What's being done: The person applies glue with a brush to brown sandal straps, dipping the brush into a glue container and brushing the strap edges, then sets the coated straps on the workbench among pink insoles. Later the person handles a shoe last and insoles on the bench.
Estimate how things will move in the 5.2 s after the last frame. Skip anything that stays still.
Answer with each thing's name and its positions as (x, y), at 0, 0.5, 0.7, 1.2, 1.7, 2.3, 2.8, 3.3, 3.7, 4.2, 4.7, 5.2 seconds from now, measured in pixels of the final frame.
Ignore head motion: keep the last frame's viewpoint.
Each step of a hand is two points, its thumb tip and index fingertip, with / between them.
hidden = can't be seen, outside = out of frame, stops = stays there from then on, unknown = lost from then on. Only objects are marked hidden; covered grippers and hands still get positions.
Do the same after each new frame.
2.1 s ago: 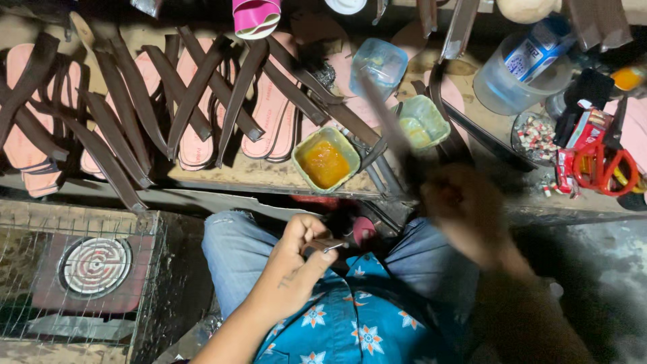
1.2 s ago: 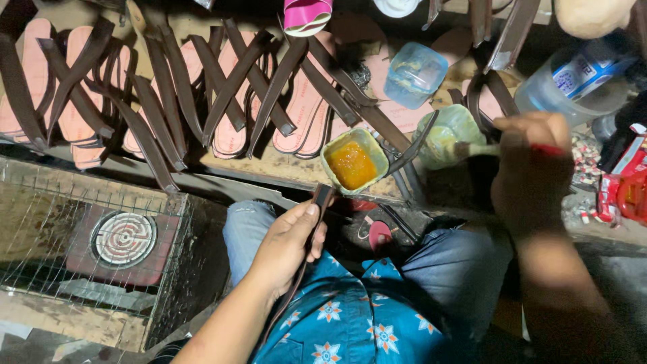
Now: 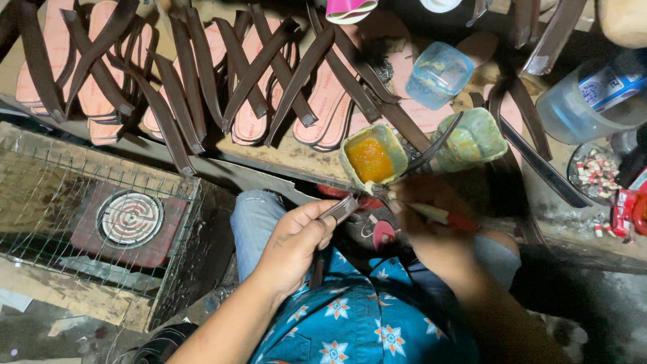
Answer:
red-tipped glue brush: (425, 210) (378, 153) (370, 153) (411, 163) (397, 228) (414, 235) (584, 156) (626, 131) outside outside (510, 149) (568, 203)
brown sandal strap: (329, 220) (304, 216) (300, 219) (253, 203) (264, 190) (323, 190) (598, 89) (540, 122) (540, 122) (540, 122) (515, 134) (585, 118)
brown sandal strap: (554, 35) (554, 35) (554, 35) (554, 35) (554, 35) (554, 35) (554, 35) (549, 119) (568, 128) (638, 91) outside outside
left hand: (333, 221)/(349, 207) (311, 254)/(315, 248) (310, 276)/(312, 268) (299, 210)/(299, 216) (314, 191)/(318, 205) (373, 242)/(364, 230) (371, 246)/(365, 231) (329, 252)/(324, 244) (337, 252)/(331, 245) (350, 258)/(345, 251) (351, 258)/(348, 250) (337, 257)/(335, 252)
right hand: (398, 204)/(403, 192) (372, 160)/(372, 151) (368, 162)/(368, 154) (398, 172)/(401, 162) (384, 233)/(388, 226) (401, 238)/(394, 219) (578, 155)/(588, 153) (625, 140)/(634, 136) outside outside (491, 153)/(523, 123) (534, 185)/(570, 169)

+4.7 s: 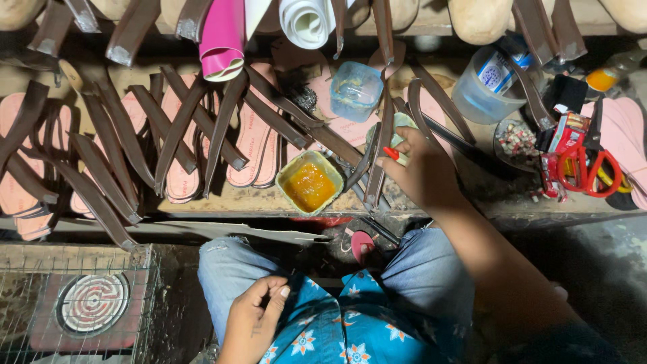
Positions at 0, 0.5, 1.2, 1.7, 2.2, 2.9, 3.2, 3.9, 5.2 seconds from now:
red-tipped glue brush: (396, 156) (436, 197) (481, 85) (504, 140) (483, 151) (453, 152) (448, 157) (364, 280) (324, 176)
brown sandal strap: (382, 147) (418, 125) (438, 64) (439, 39) stops
bunch of brown straps: (447, 140) (447, 140) (447, 140) (447, 140) (447, 140) (440, 157) (442, 162) (302, 241) (265, 234)
left hand: (286, 292)/(284, 284) (270, 295)/(271, 290) (416, 132)/(421, 115) (440, 46)/(442, 44) (431, 156)/(431, 164) (341, 262)/(347, 258) (329, 271)/(336, 265) (324, 266)/(325, 252) (247, 240)/(250, 227)
right hand: (381, 164)/(400, 132) (407, 188)/(430, 167) (442, 87)/(455, 67) (491, 138)/(494, 133) (462, 163)/(488, 141) (439, 177)/(458, 150) (434, 177)/(453, 157) (351, 292)/(351, 268) (319, 184)/(317, 172)

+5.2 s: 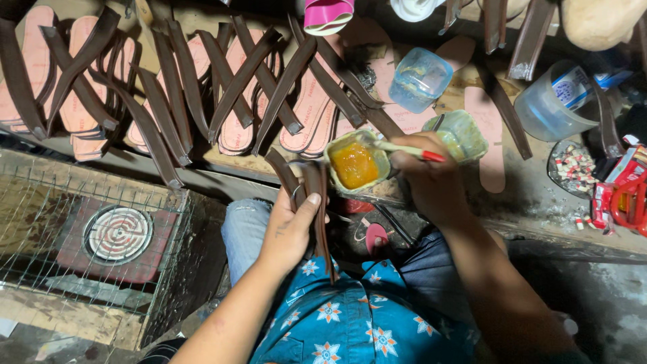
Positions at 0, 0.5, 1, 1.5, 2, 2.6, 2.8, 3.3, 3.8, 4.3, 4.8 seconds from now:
red-tipped glue brush: (404, 150) (437, 190) (394, 216) (423, 208) (412, 215) (391, 216) (393, 211) (426, 226) (390, 256) (419, 265) (512, 193)
bunch of brown straps: (308, 202) (313, 208) (329, 216) (307, 205) (303, 206) (292, 201) (310, 210) (285, 209) (281, 200) (354, 225) (334, 213)
brown sandal strap: hidden hidden hidden (314, 273) (309, 282) (321, 275) (351, 251) (269, 212) (240, 189) (334, 195) (495, 133)
left hand: (316, 196)/(318, 185) (337, 212)/(334, 202) (354, 240)/(342, 230) (334, 225)/(348, 208) (328, 231)/(343, 212) (337, 218)/(339, 208) (353, 228)/(350, 216) (325, 223)/(324, 225) (317, 210)/(316, 214) (365, 253)/(361, 240) (350, 237)/(353, 225)
right hand: (400, 156)/(396, 145) (410, 190)/(411, 187) (382, 222)/(371, 208) (393, 212)/(393, 199) (386, 211)/(389, 206) (368, 230)/(378, 191) (359, 227)/(379, 173) (395, 212)/(383, 196) (370, 250)/(364, 238) (390, 243)/(385, 237) (495, 185)/(495, 177)

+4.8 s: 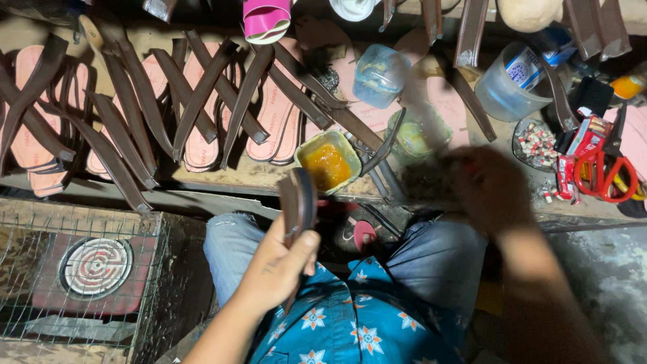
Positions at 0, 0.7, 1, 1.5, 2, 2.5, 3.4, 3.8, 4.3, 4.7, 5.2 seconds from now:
red-tipped glue brush: (472, 172) (434, 121) (339, 151) (367, 145) (398, 173) (372, 190) (371, 213) (372, 222) (336, 211) (369, 198) (354, 253)
bunch of brown straps: (297, 212) (287, 206) (289, 202) (277, 206) (280, 223) (290, 223) (279, 216) (269, 216) (242, 207) (316, 239) (250, 216)
brown sandal strap: (427, 111) (445, 110) stops
brown sandal strap: hidden hidden hidden hidden hidden (334, 221) (299, 264) (290, 264) (301, 221) (336, 200) (210, 189)
left hand: (316, 235)/(319, 222) (294, 202)/(307, 196) (299, 197)/(308, 188) (281, 201)/(297, 197) (296, 233)/(307, 206) (333, 238)/(322, 211) (316, 231)/(323, 220) (308, 232)/(313, 219) (287, 202)/(278, 201) (345, 265)/(345, 251) (280, 213)/(279, 214)
right hand: (455, 166)/(455, 158) (422, 127)/(418, 120) (329, 160)/(334, 148) (360, 152)/(356, 142) (378, 177)/(382, 164) (348, 206)/(354, 174) (344, 215)/(348, 211) (344, 216)/(354, 211) (322, 242)/(325, 202) (339, 216)/(359, 174) (341, 257)/(336, 242)

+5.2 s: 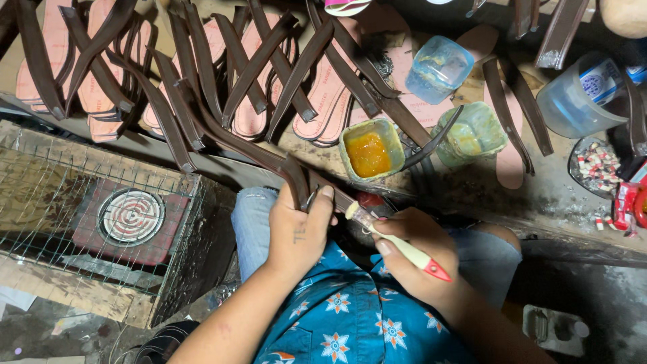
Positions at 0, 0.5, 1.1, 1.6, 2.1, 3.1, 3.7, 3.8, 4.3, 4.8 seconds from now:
red-tipped glue brush: (399, 244) (430, 237) (467, 213) (535, 159) (416, 152) (438, 150) (438, 200) (423, 203) (425, 206) (431, 216)
bunch of brown straps: (298, 190) (300, 193) (351, 204) (322, 220) (332, 201) (327, 219) (334, 207) (337, 202) (334, 196) (309, 199)
brown sandal strap: (263, 157) (273, 163) (414, 144) (509, 165) (507, 158) stops
left hand: (328, 192)/(327, 193) (335, 200)/(332, 197) (373, 218)/(366, 211) (321, 194)/(335, 198) (358, 189)/(354, 173) (334, 214)/(347, 206) (348, 211)/(351, 213) (352, 219)/(357, 218) (348, 217)/(354, 212) (347, 212)/(346, 202)
right hand: (384, 246)/(383, 229) (402, 224)/(399, 216) (451, 209)/(453, 198) (522, 162)/(528, 158) (416, 161)/(417, 147) (442, 144)/(432, 139) (423, 200)/(419, 193) (409, 202)/(405, 196) (405, 202)/(408, 196) (404, 201)/(401, 192)

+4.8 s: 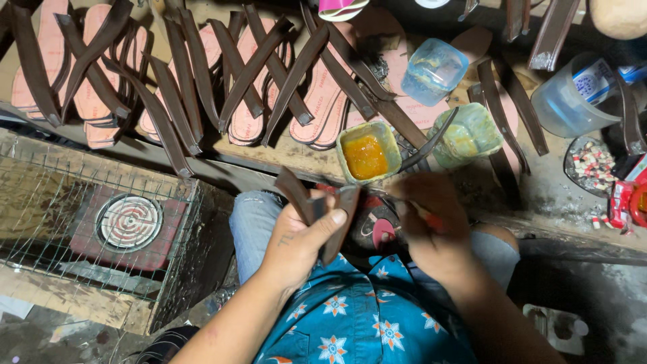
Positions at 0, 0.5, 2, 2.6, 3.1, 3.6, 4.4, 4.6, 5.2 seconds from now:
red-tipped glue brush: (425, 217) (427, 206) (380, 259) (450, 221) (571, 196) (586, 187) (391, 150) (390, 151) (406, 207)
bunch of brown straps: (303, 202) (352, 230) (289, 190) (346, 204) (300, 214) (307, 213) (335, 204) (331, 205) (335, 225)
brown sandal strap: (341, 222) (395, 202) (265, 156) (426, 149) (555, 160) (551, 190) stops
left hand: (341, 214)/(340, 205) (375, 257)/(371, 246) (314, 182)/(315, 188) (369, 219)/(362, 216) (290, 198)/(311, 201) (310, 204)/(322, 192) (343, 198)/(356, 185) (341, 196)/(351, 188) (355, 239)/(345, 219)
right hand: (398, 203)/(395, 194) (392, 213)/(398, 210) (371, 262)/(370, 251) (433, 229)/(431, 221) (562, 201)/(569, 186) (571, 196)/(579, 184) (376, 156)/(380, 148) (386, 157)/(387, 151) (402, 210)/(392, 195)

